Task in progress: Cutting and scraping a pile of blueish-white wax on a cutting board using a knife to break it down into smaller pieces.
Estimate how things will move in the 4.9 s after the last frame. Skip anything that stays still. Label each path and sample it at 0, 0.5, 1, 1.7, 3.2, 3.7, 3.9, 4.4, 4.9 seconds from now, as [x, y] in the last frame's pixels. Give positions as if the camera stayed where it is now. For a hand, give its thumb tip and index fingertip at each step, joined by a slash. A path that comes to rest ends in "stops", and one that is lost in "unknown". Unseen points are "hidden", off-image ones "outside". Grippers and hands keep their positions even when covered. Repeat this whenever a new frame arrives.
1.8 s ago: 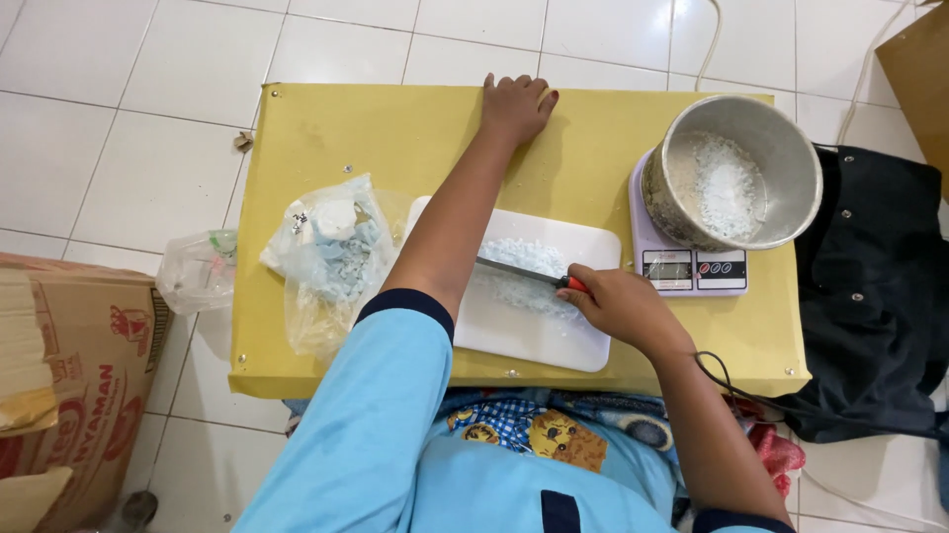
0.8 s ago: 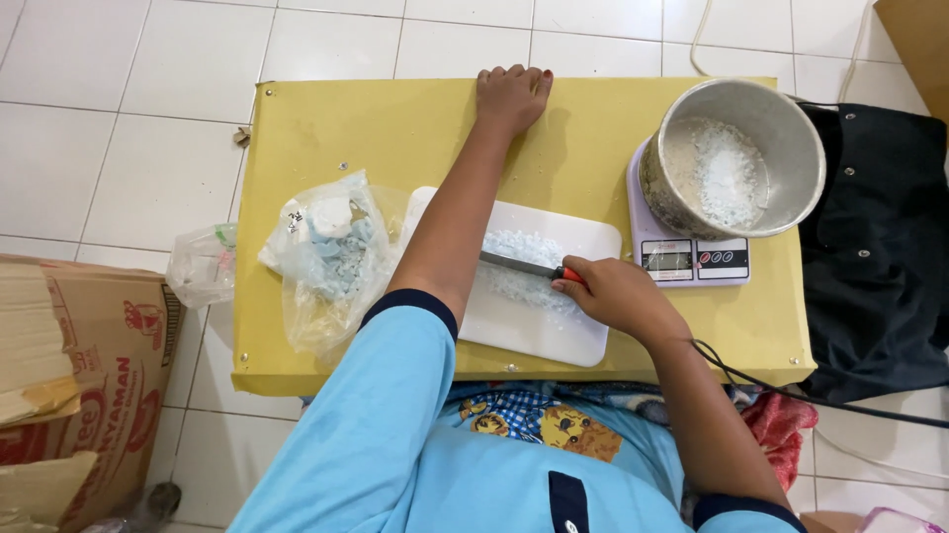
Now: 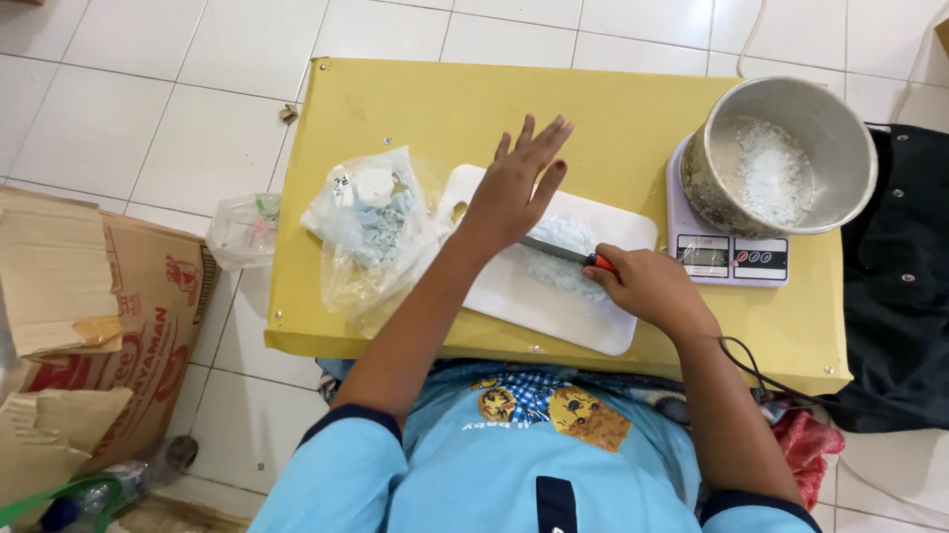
knife with red and black handle: [572, 256] [585, 216] [583, 218] [589, 247] [597, 278] [602, 273] [603, 271] [606, 263] [601, 281]
left hand: [565, 166]/[572, 124] [488, 221]/[488, 179] [495, 244]/[476, 191] [454, 244]/[446, 194] [559, 214]/[545, 164] stops
right hand: [589, 273]/[600, 268] [606, 231]/[622, 237] [601, 234]/[618, 240] [612, 253]/[632, 265] [627, 266]/[631, 291] [630, 256]/[637, 283] [629, 254]/[637, 279] [630, 243]/[640, 270] [631, 269]/[633, 296]

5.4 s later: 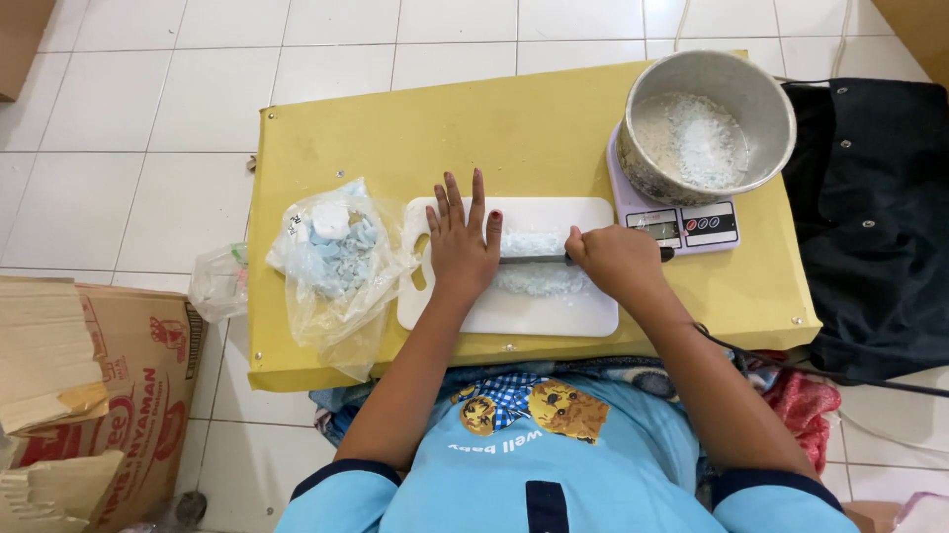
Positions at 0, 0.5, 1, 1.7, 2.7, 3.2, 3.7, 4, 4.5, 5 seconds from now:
knife with red and black handle: [558, 258] [557, 269] [557, 255] [556, 255] [584, 234] [587, 239] [588, 225] [575, 217] [452, 53] [494, 27]
left hand: [499, 212]/[478, 172] [501, 213]/[484, 171] [493, 212]/[473, 172] [496, 212]/[475, 173] [454, 223]/[447, 181] [452, 235]/[441, 195] [442, 240]/[438, 200] stops
right hand: [576, 234]/[588, 258] [577, 249]/[590, 278] [573, 231]/[589, 256] [572, 231]/[588, 257] [607, 262]/[621, 263] [606, 265]/[626, 270] [599, 253]/[613, 269] [592, 236]/[602, 260] [462, 47]/[477, 96] [466, 54]/[501, 60]

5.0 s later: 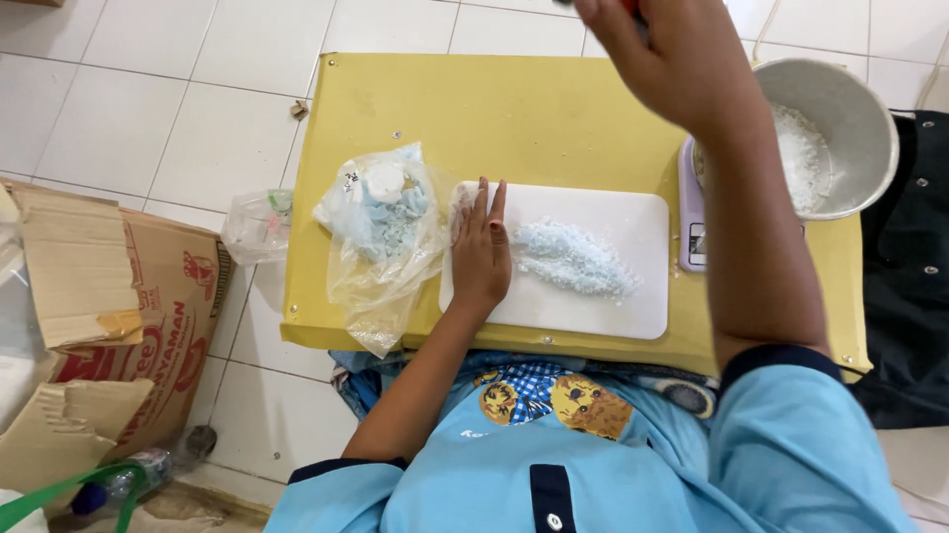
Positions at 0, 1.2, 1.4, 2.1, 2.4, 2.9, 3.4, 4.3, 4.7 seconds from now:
knife with red and black handle: [623, 6] [618, 302] [617, 282] [609, 265] [608, 255] [607, 267] [612, 276] [606, 271] [603, 261]
left hand: [501, 225]/[504, 183] [521, 224]/[538, 194] [549, 225]/[556, 185] [562, 203]/[546, 157] [566, 200]/[548, 153] [570, 199]/[554, 151] [573, 202]/[559, 154] [564, 211]/[552, 160] [554, 204]/[537, 160]
right hand: [587, 31]/[618, 43] [651, 309]/[658, 297] [645, 294]/[655, 288] [634, 265]/[641, 258] [632, 264]/[636, 254] [628, 281]/[642, 277] [629, 292]/[644, 285] [626, 276]/[639, 279] [621, 254]/[643, 269]

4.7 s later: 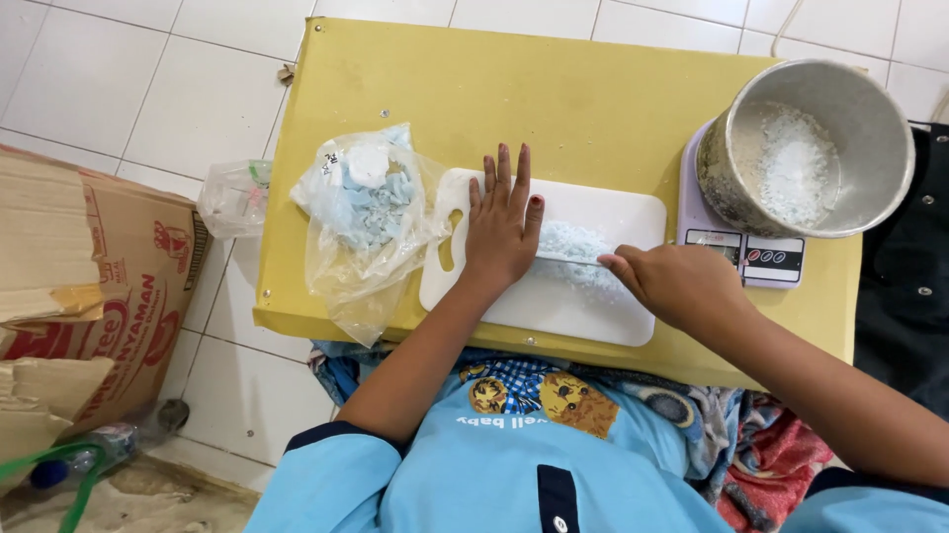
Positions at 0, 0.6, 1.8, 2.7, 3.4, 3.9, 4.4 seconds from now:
knife with red and black handle: [590, 262] [601, 253] [591, 246] [589, 240] [589, 255] stops
left hand: [543, 199]/[528, 149] [544, 198]/[526, 149] [546, 166]/[528, 115] [537, 168]/[517, 120] stops
right hand: [609, 257]/[632, 273] [620, 237]/[640, 261] [615, 226]/[631, 262] [611, 217]/[633, 258] [614, 239]/[632, 278] [611, 227]/[631, 270] [618, 232]/[626, 271]

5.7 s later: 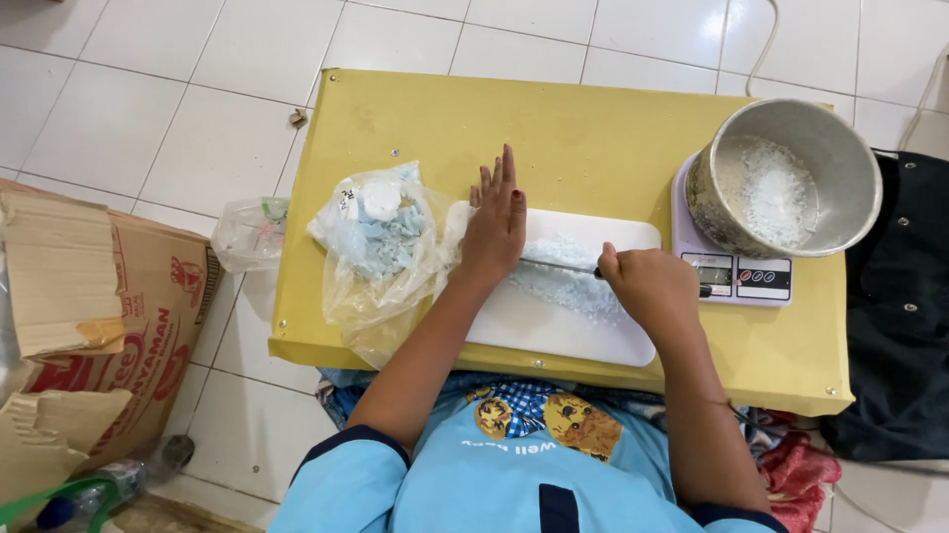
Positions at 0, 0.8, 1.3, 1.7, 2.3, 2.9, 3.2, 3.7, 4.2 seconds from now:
knife with red and black handle: [586, 271] [603, 276] [583, 254] [564, 244] [563, 251] [565, 261] stops
left hand: [524, 194]/[509, 150] [478, 242]/[469, 185] [430, 230]/[424, 177] [469, 214]/[450, 150] [518, 189]/[497, 149] [523, 194]/[504, 153] stops
right hand: [611, 257]/[622, 292] [643, 275]/[636, 328] [620, 248]/[614, 304] [586, 228]/[600, 260] [587, 235]/[601, 272] [587, 245]/[602, 282] stops

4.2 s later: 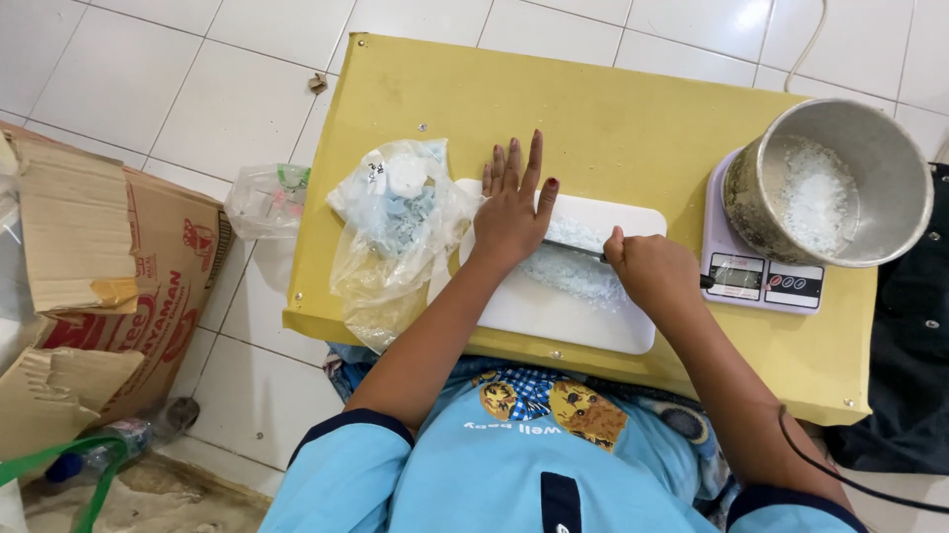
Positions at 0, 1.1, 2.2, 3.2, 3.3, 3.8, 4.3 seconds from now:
right hand: [616, 237]/[630, 279] [616, 224]/[631, 260] [617, 223]/[634, 264] [617, 226]/[632, 266] [618, 225]/[631, 266] [622, 212]/[638, 255] [624, 224]/[637, 262]

